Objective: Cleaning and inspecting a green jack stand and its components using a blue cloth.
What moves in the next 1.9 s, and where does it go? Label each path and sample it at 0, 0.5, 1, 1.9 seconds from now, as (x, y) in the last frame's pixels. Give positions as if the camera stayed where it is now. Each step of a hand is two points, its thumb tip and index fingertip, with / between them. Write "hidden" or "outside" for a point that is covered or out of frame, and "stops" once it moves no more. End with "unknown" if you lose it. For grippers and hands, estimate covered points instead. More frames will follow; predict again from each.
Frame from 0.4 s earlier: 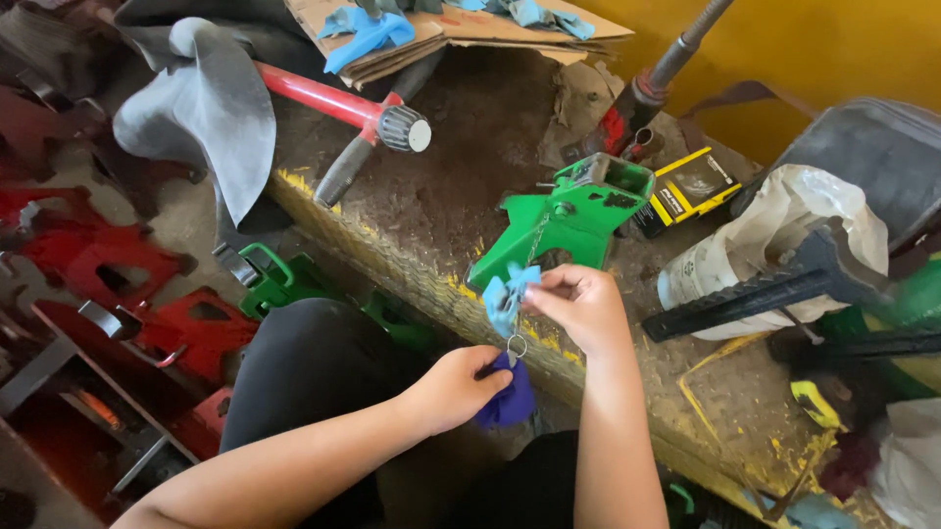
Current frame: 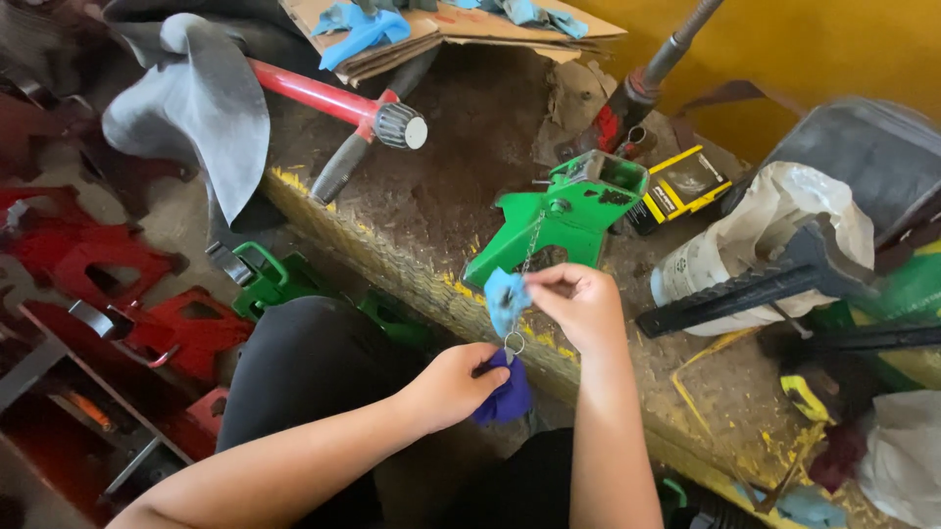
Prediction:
light blue cloth: (504, 298) (521, 249) (566, 330) (719, 390)
purple cloth: (506, 392) (507, 396) (506, 385) (535, 355)
metal chain with ring and pin: (522, 282) (525, 290) (521, 273) (534, 213)
left hand: (507, 374)/(509, 369) (508, 379)/(504, 377) (507, 369)/(512, 362) (507, 341)/(539, 341)
right hand: (532, 289)/(530, 279) (539, 260)/(541, 256) (594, 328)/(594, 314) (749, 398)/(761, 397)

